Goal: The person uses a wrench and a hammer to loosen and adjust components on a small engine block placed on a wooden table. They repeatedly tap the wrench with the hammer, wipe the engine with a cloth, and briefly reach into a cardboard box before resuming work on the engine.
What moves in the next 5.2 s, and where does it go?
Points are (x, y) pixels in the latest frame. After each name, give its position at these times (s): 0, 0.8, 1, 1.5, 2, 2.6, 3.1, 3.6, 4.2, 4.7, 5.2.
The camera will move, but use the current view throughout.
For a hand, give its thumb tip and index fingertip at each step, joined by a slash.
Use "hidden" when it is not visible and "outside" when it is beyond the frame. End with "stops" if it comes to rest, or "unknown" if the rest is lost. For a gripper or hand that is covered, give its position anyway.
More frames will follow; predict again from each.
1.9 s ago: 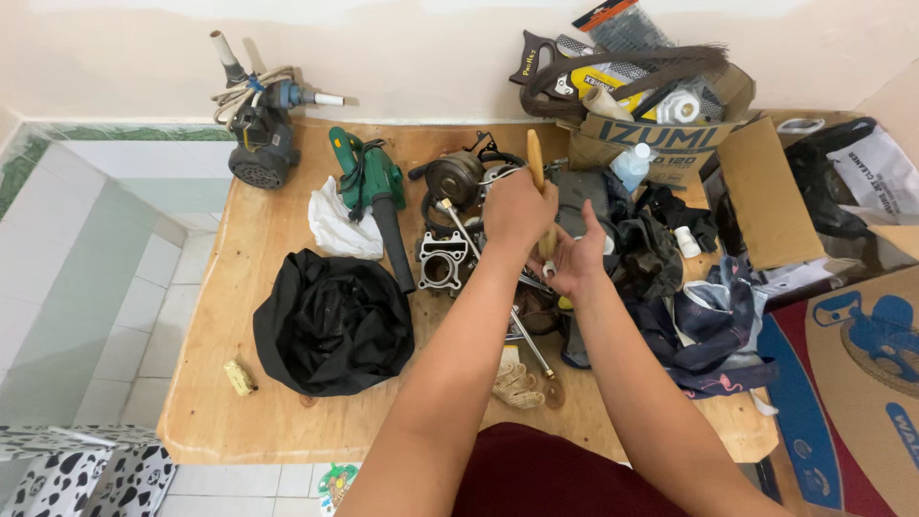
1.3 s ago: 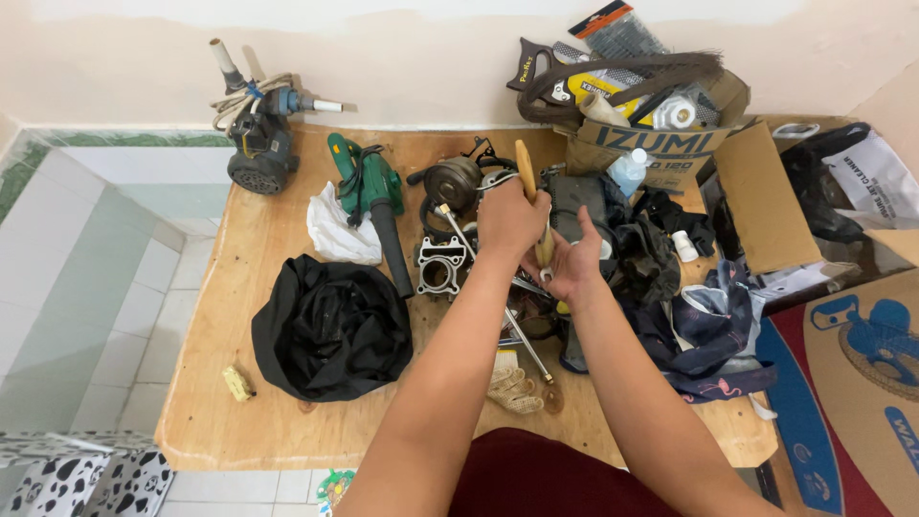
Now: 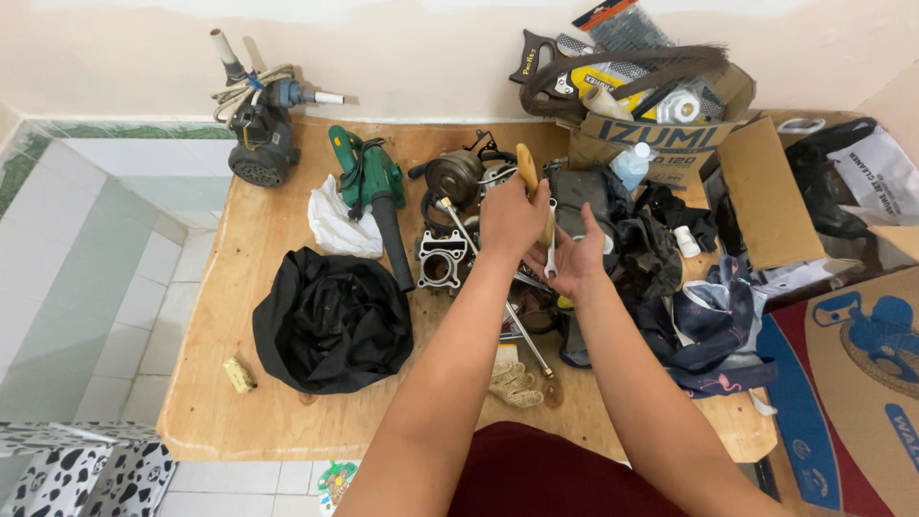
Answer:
wooden-handled paintbrush: (537, 195) (534, 195) (535, 197) (522, 181) (537, 188) (555, 212) (532, 193) (515, 185) (517, 187) (517, 185) (526, 191)
silver combination wrench: (551, 240) (548, 241) (548, 246) (541, 242) (544, 246) (562, 244) (571, 223) (583, 224) (580, 227) (564, 229) (569, 224)
left hand: (545, 182)/(531, 190) (543, 184)/(530, 188) (542, 186)/(531, 191) (529, 165)/(518, 169) (545, 180)/(533, 178) (569, 205)/(552, 202) (545, 183)/(528, 191) (525, 169)/(510, 175) (527, 175)/(513, 181) (531, 172)/(518, 178) (539, 180)/(520, 182)
right hand: (589, 204)/(535, 218) (585, 197)/(527, 213) (584, 203)/(527, 219) (573, 197)/(520, 217) (579, 196)/(521, 214) (590, 203)/(536, 218) (588, 213)/(559, 224) (588, 208)/(555, 219) (563, 211)/(549, 217) (587, 215)/(542, 210) (574, 213)/(546, 202)

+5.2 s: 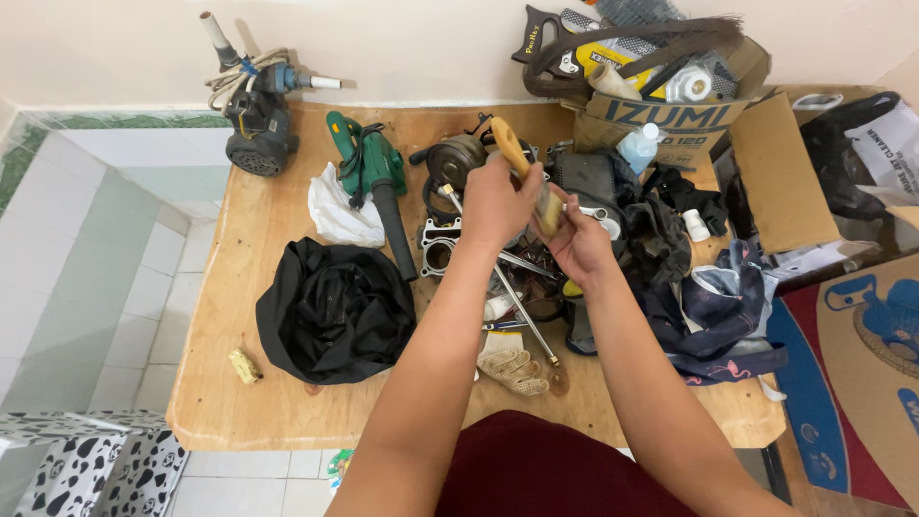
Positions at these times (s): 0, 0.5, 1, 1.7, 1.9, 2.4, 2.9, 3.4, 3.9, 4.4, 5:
wooden-handled paintbrush: (527, 175) (525, 176) (526, 173) (549, 180) (545, 178) (573, 185) (553, 189) (534, 185) (527, 185) (540, 186) (538, 187)
left hand: (540, 164)/(520, 166) (538, 159)/(521, 170) (539, 159)/(522, 172) (566, 175)/(550, 178) (561, 170)/(542, 173) (591, 188)/(572, 186) (566, 185)/(550, 187) (548, 176)/(528, 185) (543, 174)/(527, 180) (552, 182)/(539, 180) (552, 182)/(539, 183)
right hand: (576, 197)/(548, 186) (588, 187)/(554, 176) (594, 199)/(554, 181) (593, 196)/(573, 175) (588, 193)/(567, 173) (628, 189)/(574, 176) (617, 192)/(579, 185) (577, 207)/(564, 210) (569, 212)/(562, 214) (574, 201)/(578, 215) (568, 196)/(572, 211)

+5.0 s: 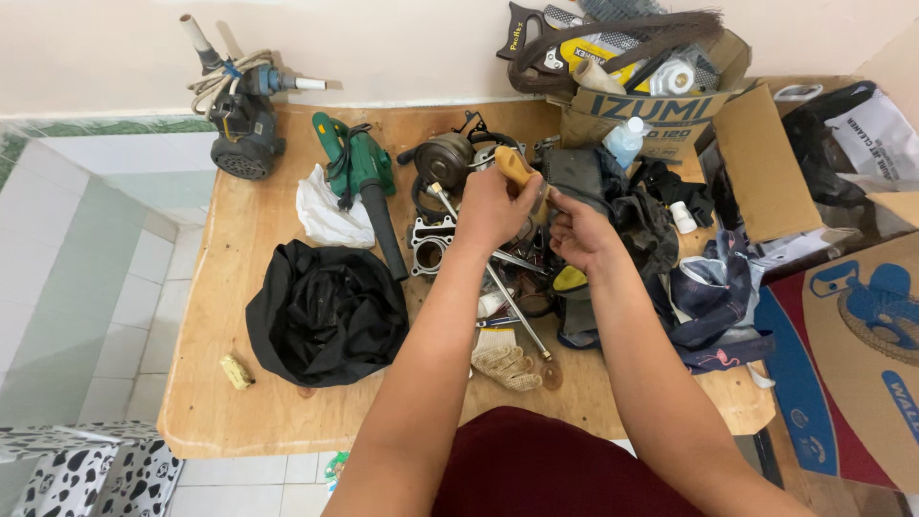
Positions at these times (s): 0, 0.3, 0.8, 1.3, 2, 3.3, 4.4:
wooden-handled paintbrush: (526, 182) (534, 187) (537, 189) (526, 189) (541, 206) (504, 183) (523, 186)
left hand: (539, 176)/(526, 178) (547, 183)/(534, 188) (550, 188)/(530, 188) (539, 183)/(522, 187) (551, 204)/(540, 201) (519, 176)/(509, 176) (536, 183)/(517, 186)
right hand: (558, 191)/(561, 205) (578, 193)/(572, 212) (564, 201)/(565, 213) (557, 196)/(548, 207) (554, 190)/(545, 200) (551, 199)/(548, 216) (559, 192)/(556, 212)

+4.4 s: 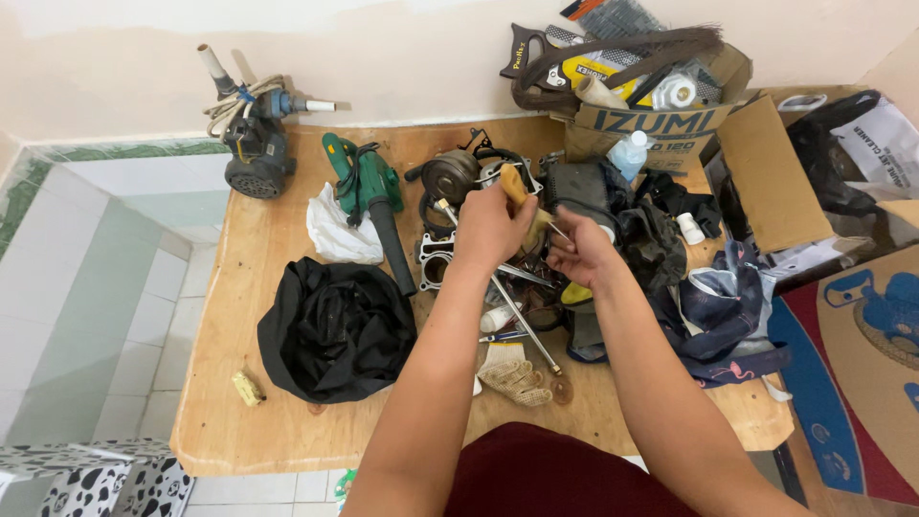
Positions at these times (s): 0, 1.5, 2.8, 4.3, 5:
wooden-handled paintbrush: (524, 203) (510, 261) (493, 273) stops
silver combination wrench: (556, 230) (551, 248) (533, 259) (523, 190) (514, 189)
dark grey cloth with yellow patch: (583, 316) (583, 316) (583, 316) (547, 210) (545, 239)
left hand: (536, 199)/(518, 202) (511, 269)/(498, 276) (535, 251)/(543, 257) (523, 191)/(529, 211) (514, 191)/(521, 201)
right hand: (560, 207)/(558, 227) (555, 250)/(542, 254) (532, 263)/(525, 266) (598, 164)/(544, 163) (573, 179)/(567, 170)

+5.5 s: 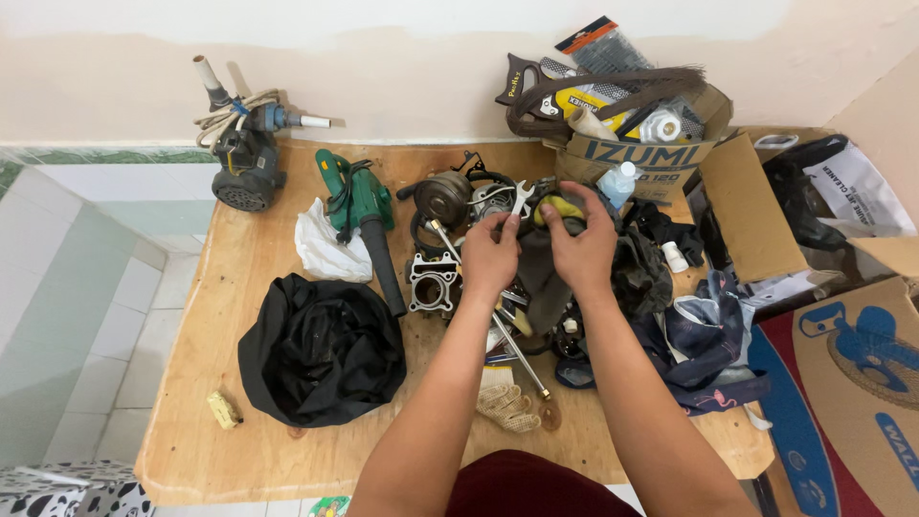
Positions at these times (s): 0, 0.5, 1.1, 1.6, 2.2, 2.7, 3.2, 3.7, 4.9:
silver combination wrench: (514, 214) (522, 215) (527, 218) (525, 216) (530, 239) (523, 237) (520, 236) (507, 238) (524, 240)
dark grey cloth with yellow patch: (547, 261) (537, 277) (544, 268) (543, 267) (540, 292) (534, 295) (537, 287) (579, 247) (547, 290)
left hand: (516, 218)/(513, 220) (523, 224)/(531, 234) (524, 226)/(532, 221) (527, 225)/(535, 225) (532, 244)/(542, 252) (522, 247)/(530, 260) (516, 250)/(525, 261) (506, 245)/(518, 252) (526, 251)/(533, 262)
right hand: (548, 207)/(564, 191) (531, 216)/(537, 205) (537, 202)/(541, 197) (532, 219)/(534, 211) (533, 228)/(536, 222) (520, 237)/(522, 234) (523, 232)/(526, 228) (618, 199)/(614, 197) (524, 233)/(528, 232)

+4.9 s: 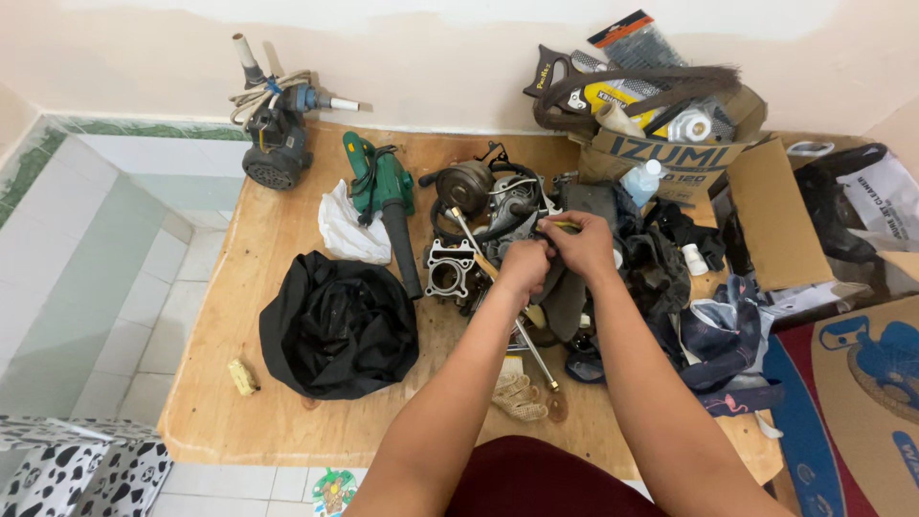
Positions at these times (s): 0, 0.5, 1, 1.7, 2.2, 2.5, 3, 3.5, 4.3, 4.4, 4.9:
dark grey cloth with yellow patch: (564, 281) (554, 285) (558, 282) (561, 290) (556, 284) (561, 282) (570, 275) (567, 275) (628, 269) (614, 266) (559, 309)
left hand: (545, 243)/(552, 254) (539, 239)/(548, 253) (537, 231)/(552, 255) (511, 225)/(542, 261) (526, 217)/(545, 261) (528, 212)/(544, 262) (549, 221)/(560, 267) (550, 226)/(551, 262) (546, 225)/(537, 256) (541, 223)/(539, 255) (552, 247)/(560, 255)
right hand: (546, 224)/(549, 223) (537, 222)/(538, 223) (537, 223)/(538, 225) (531, 240)/(532, 237) (539, 227)/(539, 224) (542, 230)/(542, 230) (561, 220)/(562, 218) (569, 217)/(570, 215) (670, 211)/(668, 215) (650, 213)/(645, 215) (562, 245)/(556, 250)

